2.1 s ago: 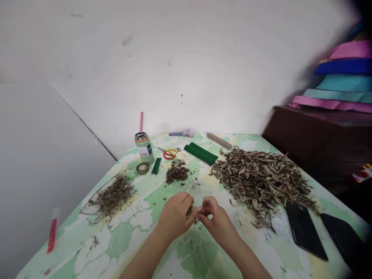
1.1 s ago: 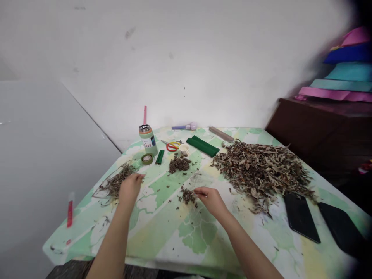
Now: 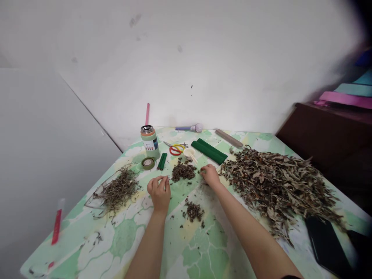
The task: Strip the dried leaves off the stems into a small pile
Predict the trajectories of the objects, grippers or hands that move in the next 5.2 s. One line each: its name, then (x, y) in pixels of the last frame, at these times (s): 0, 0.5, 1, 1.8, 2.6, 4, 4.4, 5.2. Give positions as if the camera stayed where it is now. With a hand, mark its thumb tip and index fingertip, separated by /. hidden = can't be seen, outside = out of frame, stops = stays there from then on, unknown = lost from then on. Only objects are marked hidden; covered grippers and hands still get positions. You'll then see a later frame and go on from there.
short dried sprig: hidden hidden hidden (201, 174) (187, 183) stops
left hand: (167, 180)/(168, 177) (174, 181)/(174, 178) (175, 182)/(176, 179) (180, 185)/(181, 181) (185, 183)/(187, 182) stops
right hand: (202, 173)/(200, 170) (206, 173)/(204, 172) (204, 173)/(203, 173) (203, 174)/(203, 172) (187, 184)/(189, 184) (186, 180)/(189, 188) stops

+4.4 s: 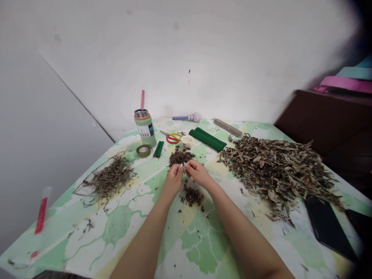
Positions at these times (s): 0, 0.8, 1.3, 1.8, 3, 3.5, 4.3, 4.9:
left hand: (182, 165)/(183, 172) (182, 165)/(183, 169) (182, 165)/(183, 170) (183, 166)/(183, 171) (183, 166)/(184, 171) (180, 165)/(180, 169) (120, 160)/(112, 156) (179, 169)/(183, 165)
right hand: (185, 164)/(188, 171) (185, 163)/(188, 170) (187, 164)/(187, 166) (189, 165)/(189, 168) (188, 170)/(183, 171) (192, 168)/(187, 168) (198, 169)/(193, 159) (189, 167)/(189, 154)

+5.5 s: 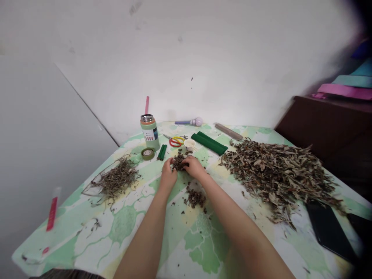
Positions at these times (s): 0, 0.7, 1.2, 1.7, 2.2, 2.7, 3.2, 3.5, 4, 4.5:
clump of crumbled dried leaves: (180, 163) (184, 162) (186, 162) (186, 161) (186, 161) (186, 163) stops
left hand: (174, 169)/(173, 158) (186, 168)/(187, 163) (186, 170)/(186, 164) stops
right hand: (185, 166)/(181, 162) (191, 167)/(190, 163) (192, 166)/(190, 161) (190, 170)/(187, 164) (189, 170)/(183, 160) (191, 166)/(188, 163) stops

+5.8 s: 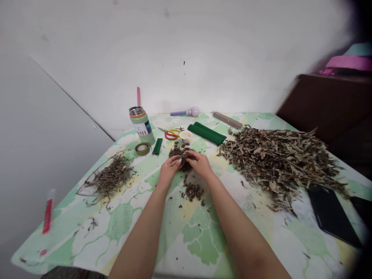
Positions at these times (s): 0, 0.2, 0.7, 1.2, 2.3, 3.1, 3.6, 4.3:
small clump of dried leaf bits: (194, 191) (194, 191) (194, 191) (194, 191) (194, 191) (193, 188) (192, 183) (191, 181)
left hand: (183, 161)/(180, 157) (181, 160)/(178, 157) (182, 159)/(179, 158) (179, 160)/(179, 158) (175, 162)/(171, 152) (180, 162)/(180, 157) (186, 170)/(186, 167) (183, 174)/(185, 168)
right hand: (188, 159)/(183, 154) (187, 159)/(183, 157) (189, 160)/(183, 156) (187, 159)/(181, 156) (187, 162)/(182, 153) (196, 184)/(192, 183) (194, 170)/(191, 169) (196, 187)/(190, 175)

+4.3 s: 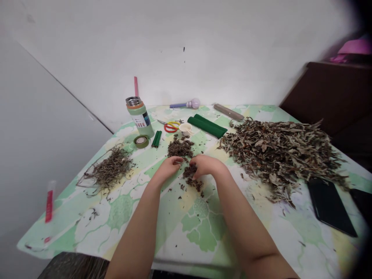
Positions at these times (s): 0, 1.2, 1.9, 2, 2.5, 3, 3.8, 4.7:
small clump of dried leaf bits: (191, 174) (195, 173) (193, 178) (192, 178) (194, 176) (193, 175) (194, 183) (194, 183)
left hand: (182, 166)/(185, 161) (187, 174)/(191, 166) (189, 177)/(192, 172) (189, 175)/(190, 171) (192, 171)/(193, 166) (192, 169)/(195, 169) (193, 169)/(194, 169) (188, 172)/(192, 166)
right hand: (195, 179)/(189, 167) (196, 176)/(194, 165) (195, 178)/(189, 174) (195, 176)/(190, 173) (198, 172)/(190, 166) stops

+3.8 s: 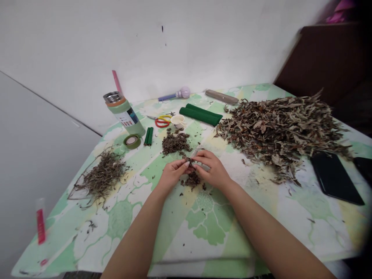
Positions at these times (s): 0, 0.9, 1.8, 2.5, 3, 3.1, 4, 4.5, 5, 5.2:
right hand: (196, 165)/(190, 160) (195, 165)/(188, 164) (197, 163)/(190, 162) (196, 160)/(198, 169) (193, 163)/(198, 169) (194, 163)/(199, 170) (193, 164)/(200, 172) (197, 161)/(196, 166) (194, 163)/(197, 172) (193, 164)/(197, 173)

